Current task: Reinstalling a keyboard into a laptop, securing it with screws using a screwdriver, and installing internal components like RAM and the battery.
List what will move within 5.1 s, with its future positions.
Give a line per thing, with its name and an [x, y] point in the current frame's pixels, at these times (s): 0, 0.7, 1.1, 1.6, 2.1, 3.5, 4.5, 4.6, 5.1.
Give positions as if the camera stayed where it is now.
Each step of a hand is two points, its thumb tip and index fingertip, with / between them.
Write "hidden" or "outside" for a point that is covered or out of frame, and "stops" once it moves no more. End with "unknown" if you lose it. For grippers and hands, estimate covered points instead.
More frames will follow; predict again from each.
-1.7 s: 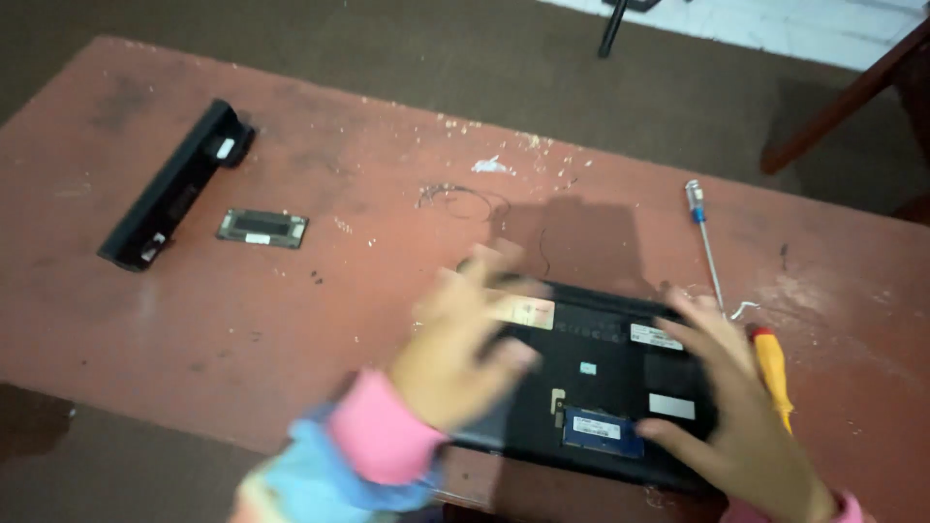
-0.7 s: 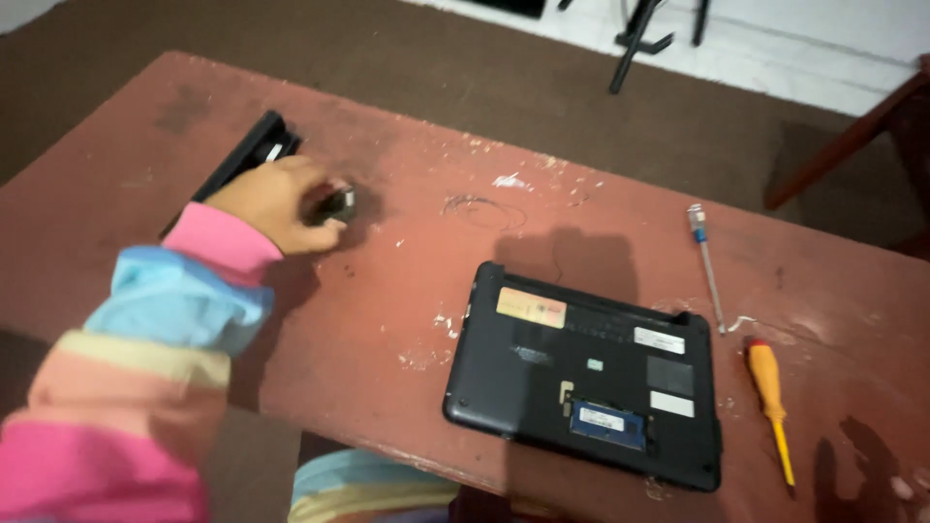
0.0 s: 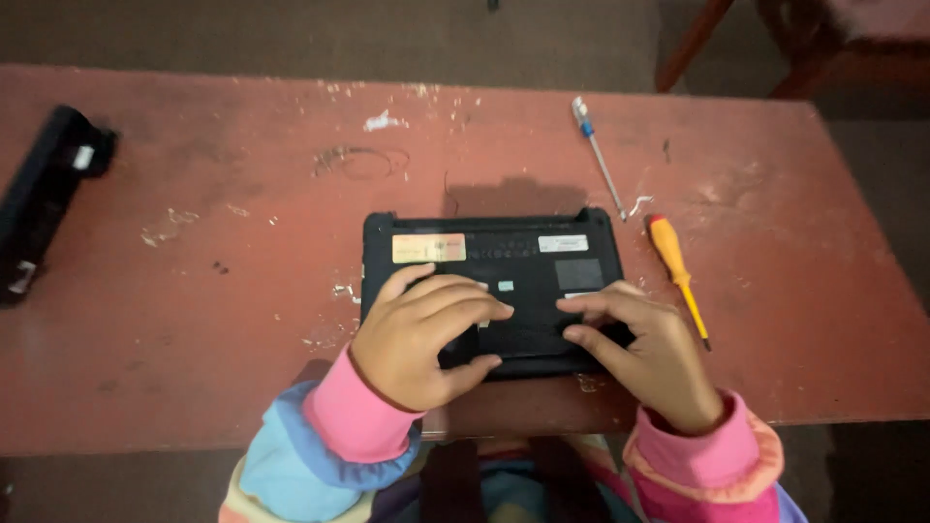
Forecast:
black RAM cover panel: [526, 338] [528, 315] [528, 330] [532, 341] [530, 329] stops
yellow screwdriver with red cap: [677, 270] [677, 270] [677, 270] [677, 270] [677, 270] [767, 241] [655, 264] [658, 276] [661, 269]
left hand: [499, 357]/[503, 318] [502, 339]/[497, 322] [508, 345]/[500, 341] [510, 367]/[505, 333] [499, 340]/[487, 317] [547, 369]/[561, 332] [545, 365]/[553, 317] stops
right hand: [566, 330]/[562, 303] [571, 345]/[561, 315] [551, 374]/[561, 338] [574, 398]/[572, 334] [575, 392]/[586, 328] [745, 268]/[729, 278] [609, 295]/[607, 254] [611, 317]/[613, 268] [594, 297]/[611, 276]

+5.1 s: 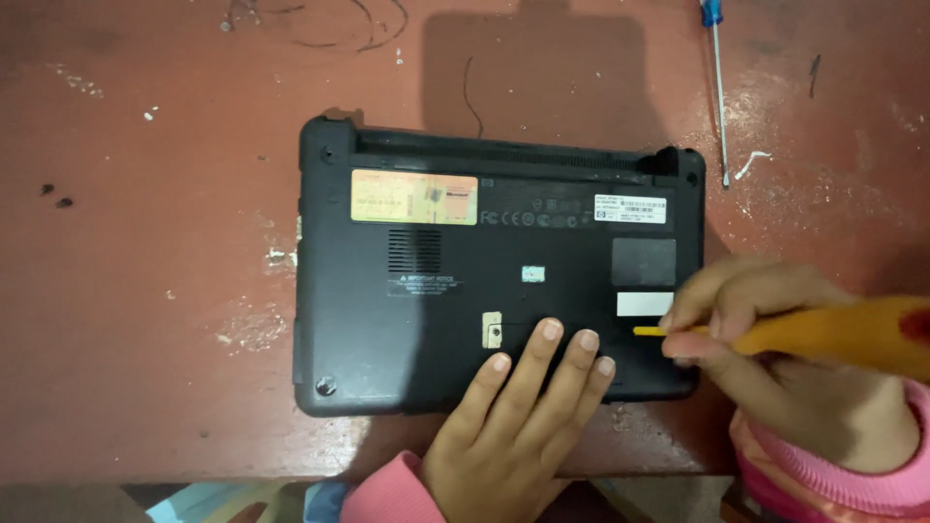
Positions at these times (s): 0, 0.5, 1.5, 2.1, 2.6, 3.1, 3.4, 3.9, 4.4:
yellow screwdriver with red cap: [814, 331] [797, 343] [793, 332] [800, 382] [817, 349] [818, 357] [826, 335] [779, 355] [804, 358]
left hand: [578, 427]/[610, 357] [601, 392]/[606, 354] [601, 389]/[595, 358] [592, 394]/[603, 357] [582, 390]/[596, 358] [576, 407]/[602, 360] [577, 408]/[602, 358] [576, 398]/[594, 358] [571, 409]/[599, 358]
right hand: [681, 339]/[733, 331] [726, 350]/[731, 340] [755, 380]/[712, 346] [707, 394]/[728, 363] [766, 369]/[721, 342] [736, 349]/[750, 335] [776, 358]/[754, 325] [736, 378]/[745, 343] [710, 349]/[751, 344]

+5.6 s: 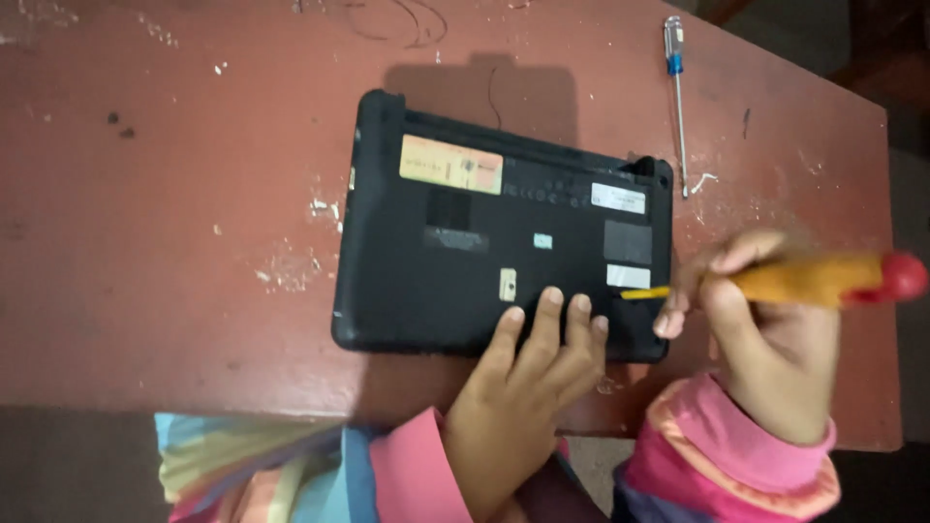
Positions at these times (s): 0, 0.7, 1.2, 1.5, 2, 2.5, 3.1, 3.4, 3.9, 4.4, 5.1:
yellow screwdriver with red cap: [792, 282] [750, 295] [747, 296] [738, 265] [683, 246] [671, 253] [660, 240] [634, 248] [687, 187] [643, 271] [760, 259]
left hand: [571, 381]/[603, 322] [581, 356]/[598, 315] [565, 371]/[591, 322] [561, 375]/[594, 324] [561, 365]/[594, 321] [564, 360]/[592, 320] [563, 370]/[594, 329] [662, 358]/[615, 247] [679, 215]/[744, 173] [703, 366]/[670, 333] [796, 235]/[752, 252]
right hand: [712, 278]/[722, 273] [681, 279]/[661, 297] [711, 286]/[728, 259] [654, 265]/[677, 252] [608, 259]/[623, 243] [620, 271]/[591, 261] [571, 263]/[612, 243] [543, 282]/[579, 281] [708, 303]/[729, 239] [631, 340]/[641, 257] [631, 343]/[644, 264]

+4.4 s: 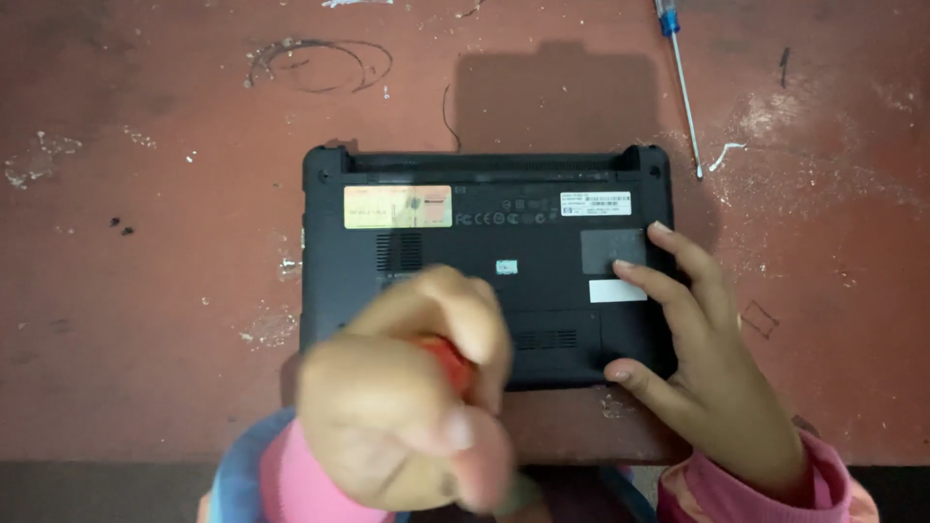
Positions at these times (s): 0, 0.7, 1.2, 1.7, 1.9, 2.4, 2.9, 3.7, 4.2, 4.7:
yellow screwdriver with red cap: [443, 363] [580, 337] [545, 330] [507, 323] [481, 310] [464, 282] [484, 350] [500, 303] [436, 304] [487, 313]
left hand: [514, 473]/[456, 442] [557, 333]/[625, 306] [507, 320]/[516, 367] [474, 317]/[546, 292] [438, 278]/[478, 278] [464, 291]/[500, 264] [529, 411]/[507, 321] [463, 310]/[546, 268] [449, 316]/[420, 282] [430, 302]/[496, 271]

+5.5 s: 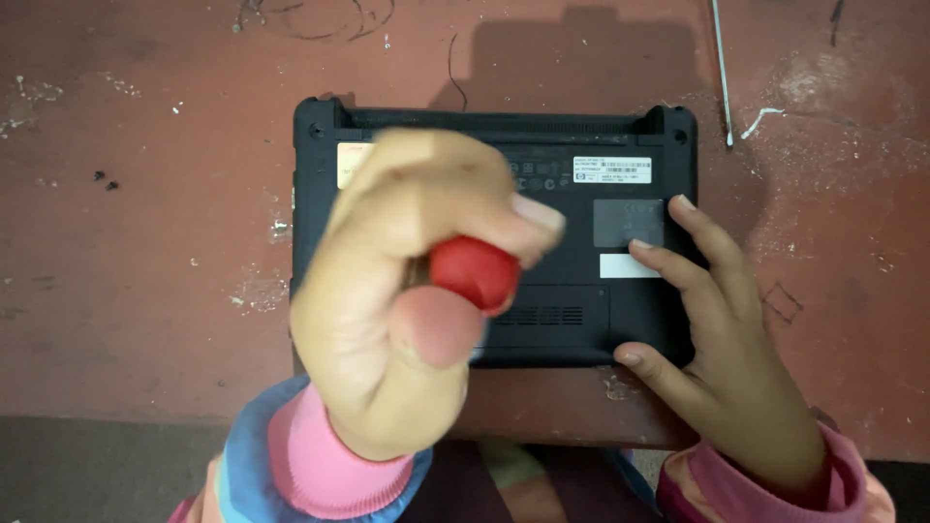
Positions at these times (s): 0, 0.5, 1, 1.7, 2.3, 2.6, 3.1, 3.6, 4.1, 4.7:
yellow screwdriver with red cap: [474, 276] [381, 277] [518, 358] [176, 278] [482, 405] [473, 407] [499, 430] outside outside [765, 453]
small black screw: [99, 176] [99, 176] [99, 176] [99, 176] [99, 176] outside outside hidden hidden [525, 378]
left hand: [435, 313]/[535, 239] [359, 306]/[355, 235] [565, 393]/[593, 382] [255, 347]/[234, 332] [197, 334]/[245, 291] [63, 193]/[74, 160] [84, 278]/[122, 277] [293, 516]/[227, 507] outside [474, 423]/[466, 373]
right hand: [621, 348]/[636, 248] [621, 348]/[636, 248] [622, 353]/[641, 248] [634, 343]/[647, 254] [454, 424]/[464, 412] [446, 425]/[448, 420] [491, 490]/[506, 468] outside outside outside

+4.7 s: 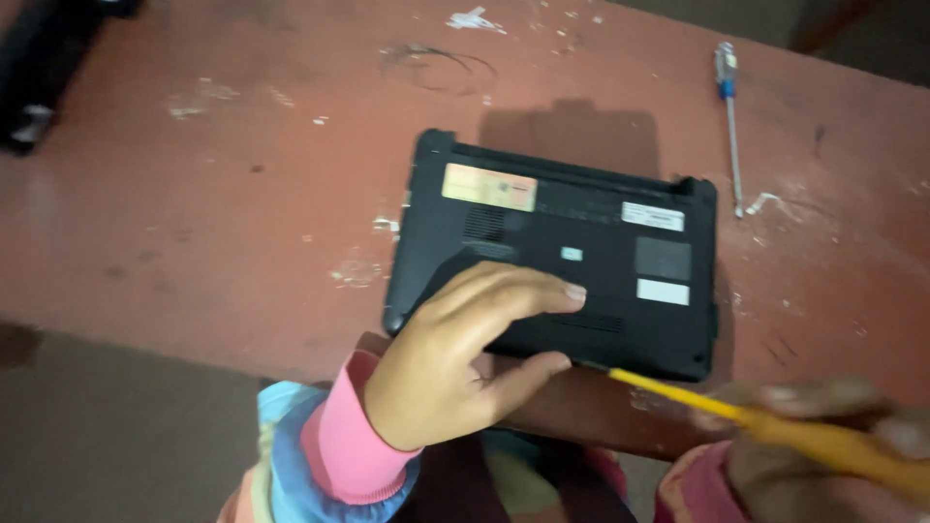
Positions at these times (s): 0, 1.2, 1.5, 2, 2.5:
yellow screwdriver with red cap: [777, 429] [869, 397] [877, 381] [871, 382] hidden
small black screw: [577, 362] [700, 356] [702, 348] [705, 352] hidden
left hand: [568, 354]/[575, 308] [589, 351]/[584, 314] [589, 354]/[584, 315] [605, 356]/[602, 322] outside
right hand: [887, 511]/[912, 455] [836, 400]/[904, 390] [845, 385]/[893, 366] [846, 404]/[841, 357] outside

